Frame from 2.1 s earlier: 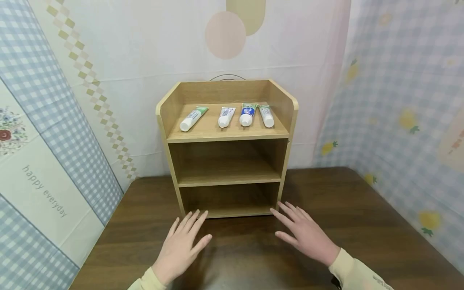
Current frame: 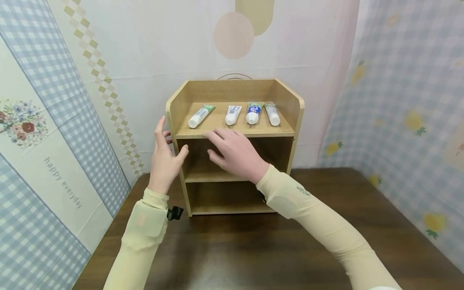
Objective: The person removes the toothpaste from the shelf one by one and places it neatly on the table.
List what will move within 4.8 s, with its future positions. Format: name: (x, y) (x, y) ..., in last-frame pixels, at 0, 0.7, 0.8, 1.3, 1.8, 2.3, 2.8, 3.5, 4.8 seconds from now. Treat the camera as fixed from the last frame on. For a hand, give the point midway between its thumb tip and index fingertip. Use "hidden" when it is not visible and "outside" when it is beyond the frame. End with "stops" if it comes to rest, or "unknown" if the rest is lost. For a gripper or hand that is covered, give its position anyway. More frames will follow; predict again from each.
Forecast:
white toothpaste tube with green end: (201, 116) (201, 116) (200, 116) (202, 114) (202, 116) (201, 118) (206, 124) (210, 129) (238, 151)
left hand: (177, 132) (176, 127) (176, 125) (177, 125) (180, 125) stops
right hand: (208, 143) (202, 122) (200, 121) (191, 121) (195, 124) (198, 125) (209, 128) (218, 138) (257, 165)

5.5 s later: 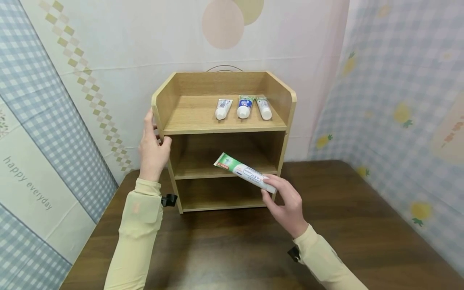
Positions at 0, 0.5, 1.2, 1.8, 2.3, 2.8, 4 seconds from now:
white toothpaste tube with green end: (245, 172) (260, 189) (288, 202) (304, 201) (301, 196) (299, 197) (284, 193)
right hand: (265, 185) (281, 202) (309, 212) (321, 207) (311, 200) (306, 200) (290, 202)

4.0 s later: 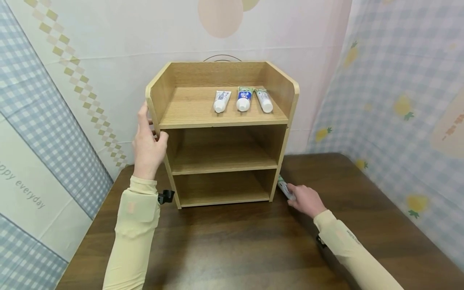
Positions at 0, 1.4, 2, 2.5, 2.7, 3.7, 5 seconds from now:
white toothpaste tube with blue lettering: (222, 101) (222, 101) (222, 101) (222, 101) (222, 101) (220, 102) (216, 109)
right hand: (290, 197) (287, 193) (272, 201) (251, 176) (243, 155) (220, 107) (214, 117)

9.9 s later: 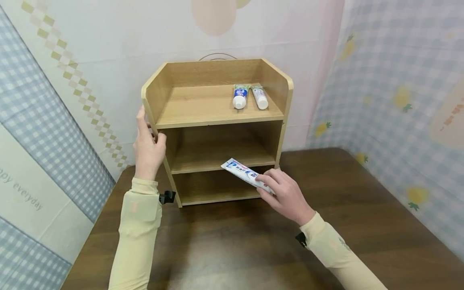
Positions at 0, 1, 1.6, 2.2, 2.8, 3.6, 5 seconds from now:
white toothpaste tube with blue lettering: (247, 176) (278, 196) (293, 205) (309, 194) (308, 201) (300, 192) (295, 178)
right hand: (259, 184) (288, 202) (309, 211) (320, 200) (316, 210) (306, 199) (295, 183)

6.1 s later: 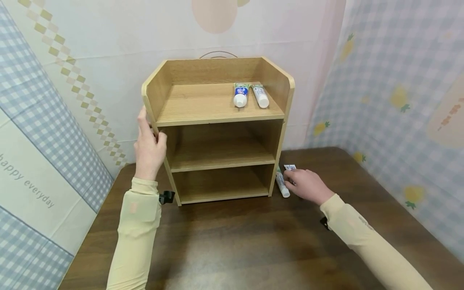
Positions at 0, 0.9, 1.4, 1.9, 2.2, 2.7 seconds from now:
right hand: (288, 183) (263, 160) (252, 130) (247, 102) (242, 97) (233, 99)

